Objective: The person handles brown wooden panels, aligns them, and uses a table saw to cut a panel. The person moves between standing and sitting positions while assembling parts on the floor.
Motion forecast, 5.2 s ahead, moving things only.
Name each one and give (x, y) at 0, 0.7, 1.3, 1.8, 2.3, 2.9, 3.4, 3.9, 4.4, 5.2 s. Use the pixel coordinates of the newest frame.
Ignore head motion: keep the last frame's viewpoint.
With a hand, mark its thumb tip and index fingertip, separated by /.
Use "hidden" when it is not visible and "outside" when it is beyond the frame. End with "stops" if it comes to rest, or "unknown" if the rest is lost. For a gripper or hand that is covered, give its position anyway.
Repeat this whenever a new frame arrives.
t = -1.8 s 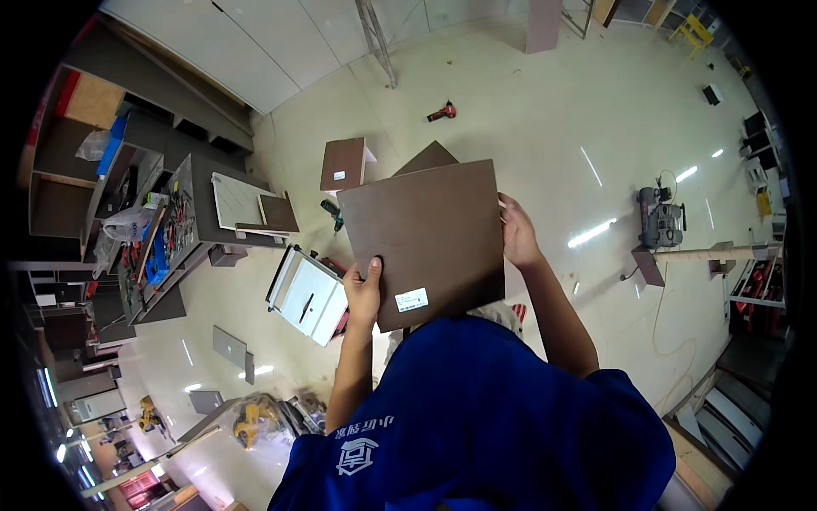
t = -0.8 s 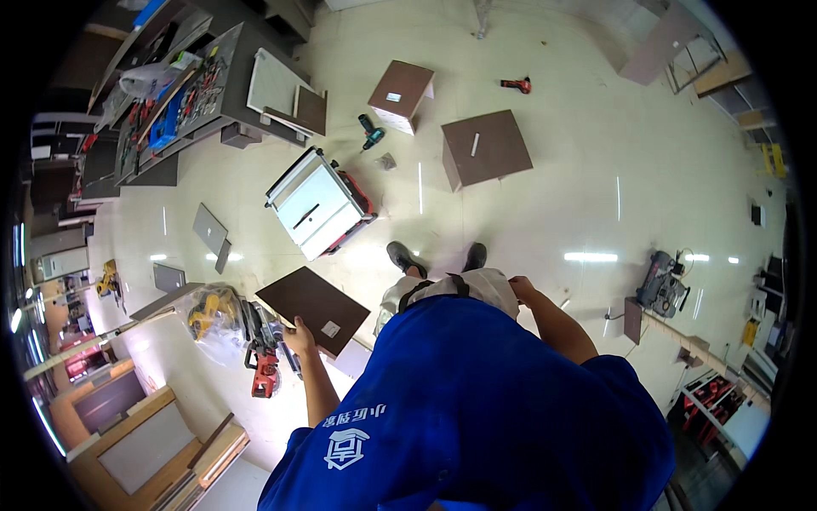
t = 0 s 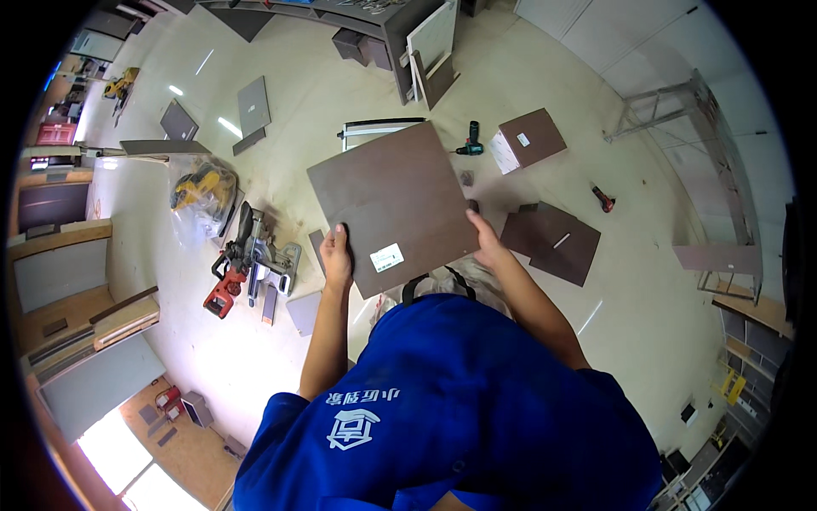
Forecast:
brown wooden panel with white label: (392, 207) (395, 202) (395, 251) (350, 293) (370, 246) (430, 240) (449, 208) (432, 253) (437, 263) (462, 236)
left hand: (340, 225)/(351, 224) (384, 247)/(391, 245) (390, 271)/(396, 274) (361, 305)/(362, 318) (376, 264)/(369, 276) (446, 260)/(440, 273) (475, 235)/(471, 245) (442, 265)/(438, 277) (449, 269)/(448, 283) (474, 244)/(475, 259)
right hand: (470, 212)/(454, 216) (439, 184)/(436, 186) (523, 174)/(522, 178) (542, 291)/(540, 295) (550, 222)/(549, 226) (540, 150)/(541, 155) (512, 128)/(513, 132) (534, 140)/(536, 145) (524, 129)/(523, 131) (489, 79)/(492, 82)

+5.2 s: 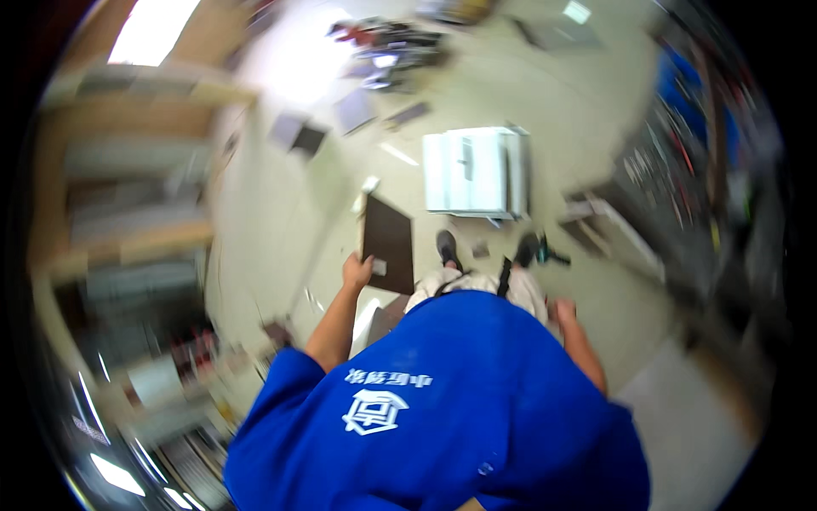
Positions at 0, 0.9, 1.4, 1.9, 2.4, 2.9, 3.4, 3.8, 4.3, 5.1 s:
brown wooden panel with white label: (387, 245) (380, 275) (395, 253) (477, 241) (477, 235) (482, 232) (481, 226) (476, 216) (477, 215) (470, 217)
left hand: (376, 255)/(366, 255) (387, 298)/(387, 301) (381, 285)/(382, 283) (449, 255)/(449, 255) (448, 242)/(452, 250) (451, 241)/(456, 247) (446, 235)/(455, 241) (444, 223)/(451, 231) stops
right hand: (556, 302)/(553, 304) (498, 275)/(497, 275) (518, 269)/(518, 267) (502, 262)/(509, 262) (528, 242)/(529, 248) (529, 240)/(523, 240) (515, 224)/(506, 222) (510, 221)/(500, 221) (509, 221)/(500, 221) (517, 198)/(512, 201)

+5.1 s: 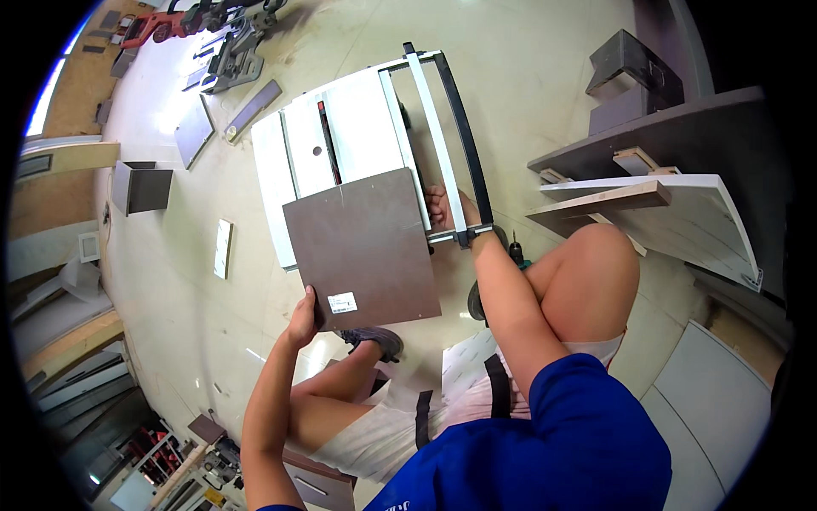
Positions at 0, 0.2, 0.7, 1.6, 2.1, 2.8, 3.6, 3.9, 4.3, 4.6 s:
brown wooden panel with white label: (363, 250) (362, 252) (361, 254) (375, 238) stops
left hand: (310, 283)/(333, 287) (309, 286)/(330, 288) (309, 288)/(332, 291) (322, 270)/(339, 280) stops
right hand: (440, 185)/(433, 193) (437, 180)/(437, 195) (427, 188)/(429, 195) (444, 236)/(426, 238) (446, 235)/(429, 235) (446, 236)/(426, 240) (447, 236)/(430, 234) stops

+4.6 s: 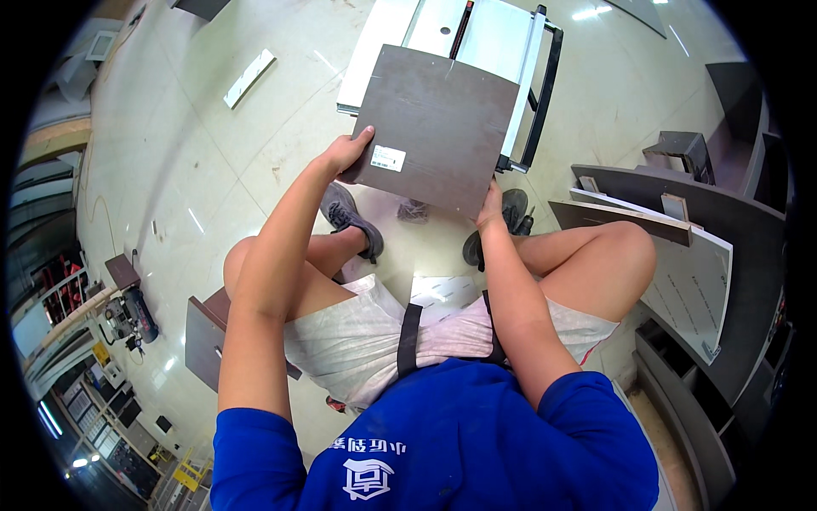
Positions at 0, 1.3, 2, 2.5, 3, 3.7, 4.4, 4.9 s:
left hand: (375, 126)/(366, 150) (402, 123)/(369, 92) unknown
right hand: (487, 170)/(470, 164) (479, 170)/(466, 170) (479, 168)/(462, 162) (486, 175)/(467, 167) (486, 179)/(465, 170) (485, 178)/(465, 170) (570, 110)/(572, 111) (509, 91)/(535, 81)

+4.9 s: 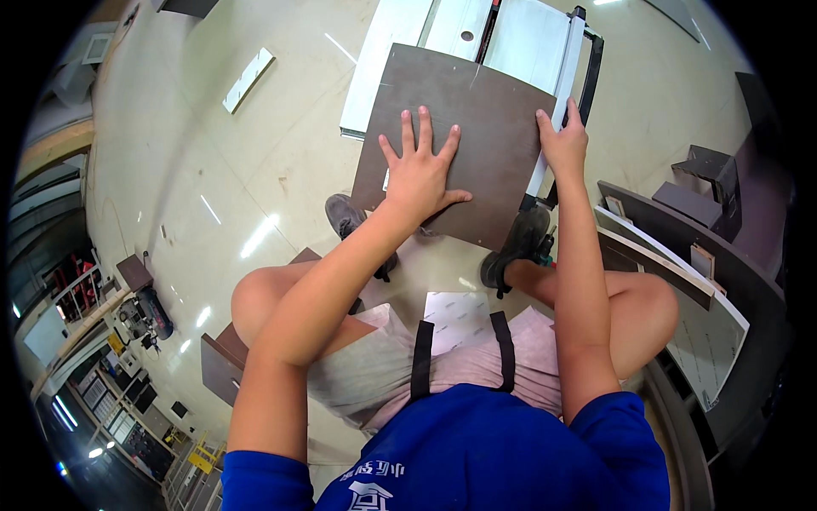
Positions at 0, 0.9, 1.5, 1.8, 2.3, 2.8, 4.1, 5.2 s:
right hand: (540, 112)/(570, 99) (546, 111)/(563, 105) (543, 111)/(560, 106) (543, 111)/(563, 106) (543, 111)/(562, 106) (544, 111)/(562, 106) stops

